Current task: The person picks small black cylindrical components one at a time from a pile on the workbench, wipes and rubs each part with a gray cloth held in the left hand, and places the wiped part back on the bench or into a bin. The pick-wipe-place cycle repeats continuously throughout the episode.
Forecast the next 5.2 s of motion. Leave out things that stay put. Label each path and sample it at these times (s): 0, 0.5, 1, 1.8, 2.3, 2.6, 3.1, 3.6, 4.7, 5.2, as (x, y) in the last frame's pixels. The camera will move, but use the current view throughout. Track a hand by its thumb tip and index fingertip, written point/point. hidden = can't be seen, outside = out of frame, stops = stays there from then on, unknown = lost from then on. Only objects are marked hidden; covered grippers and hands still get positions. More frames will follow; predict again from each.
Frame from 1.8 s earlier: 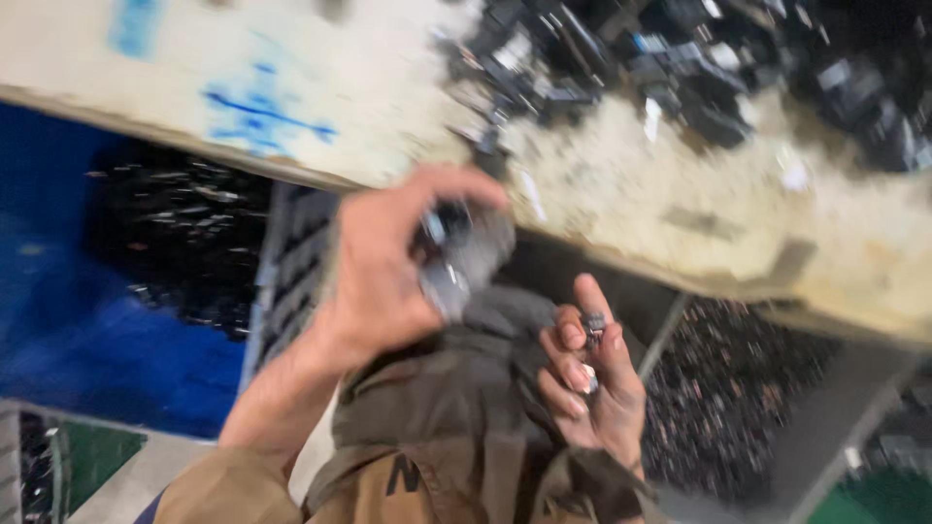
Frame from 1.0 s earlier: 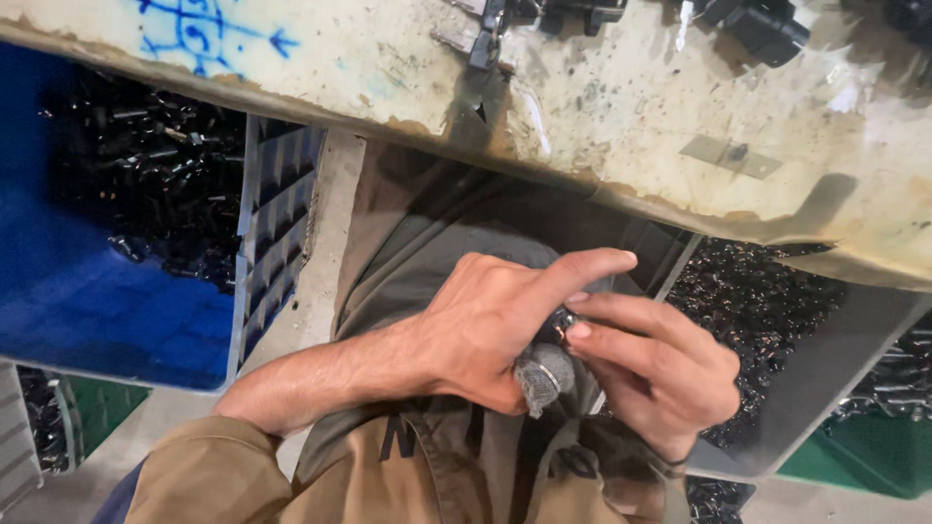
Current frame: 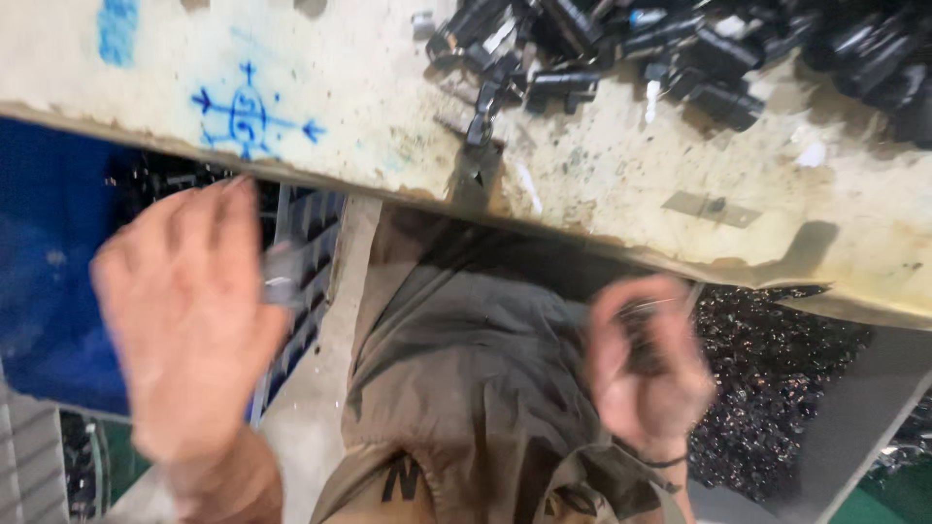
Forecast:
black lock barrel with keys: hidden (574, 50) (546, 258) hidden hidden hidden hidden hidden hidden hidden
small round black insert: (638, 320) (582, 348) (612, 265) hidden hidden hidden hidden hidden hidden hidden
black lock barrel with keys: hidden hidden hidden hidden hidden (568, 13) (576, 362) hidden hidden hidden
small round black insert: hidden hidden hidden hidden (564, 326) (585, 318) hidden hidden hidden hidden
left hand: (296, 296)/(275, 191) (543, 113)/(561, 36) (570, 254)/(576, 230) (512, 350)/(578, 274) (497, 134)/(548, 36) (581, 81)/(594, 24) (576, 407)/(647, 272) (401, 324)/(427, 222) (558, 407)/(626, 259) (330, 321)/(329, 213)
right hand: (679, 325)/(636, 317) (608, 338)/(574, 317) (584, 237)/(563, 226) (546, 360)/(548, 350) (600, 321)/(543, 306) (617, 333)/(613, 309) (588, 370)/(607, 353) (627, 305)/(613, 287) (583, 362)/(603, 348) (705, 299)/(699, 272)

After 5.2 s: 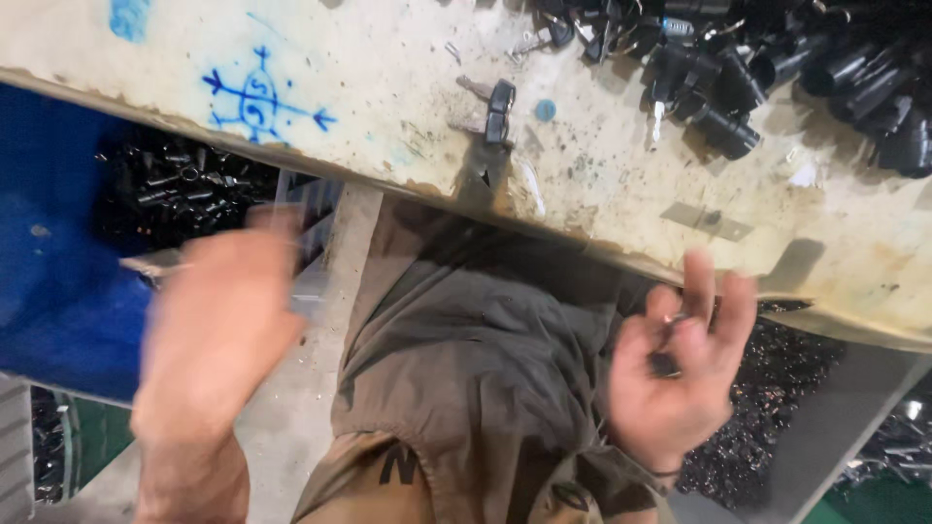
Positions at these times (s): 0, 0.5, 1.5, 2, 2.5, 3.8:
small round black insert: hidden hidden hidden (676, 342) (641, 347) hidden
right hand: (697, 308)/(692, 282) (642, 371)/(616, 350) (574, 408)/(578, 374) (715, 339)/(695, 319) (677, 361)/(673, 346) (544, 394)/(559, 381)

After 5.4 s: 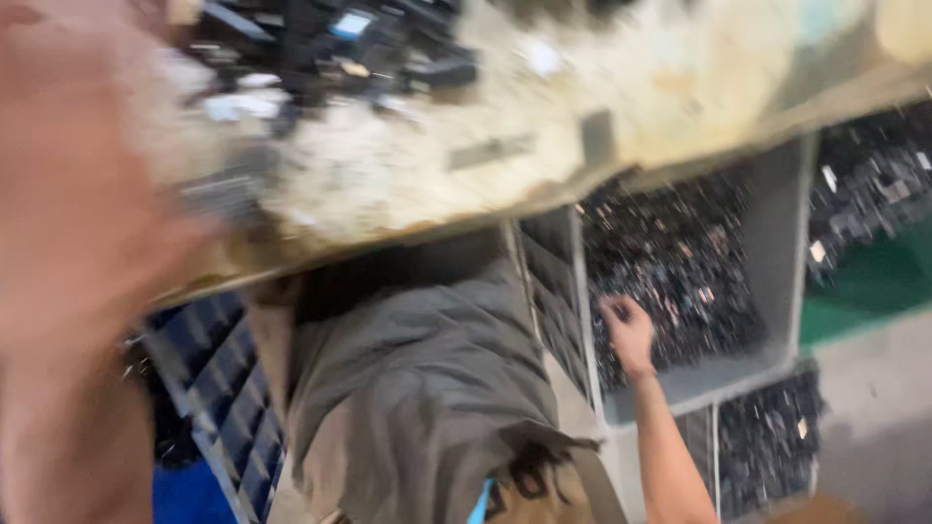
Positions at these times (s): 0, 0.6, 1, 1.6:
handful of small black inserts: hidden (721, 289) (553, 285) (489, 282)
black lock barrel with keys: hidden hidden (339, 400) (356, 365)
left hand: (319, 126)/outside (386, 51)/outside (346, 334)/(315, 285) (376, 332)/(351, 310)
right hand: (598, 286)/(599, 285) (756, 264)/(738, 251) (584, 254)/(556, 242) (518, 251)/(491, 251)

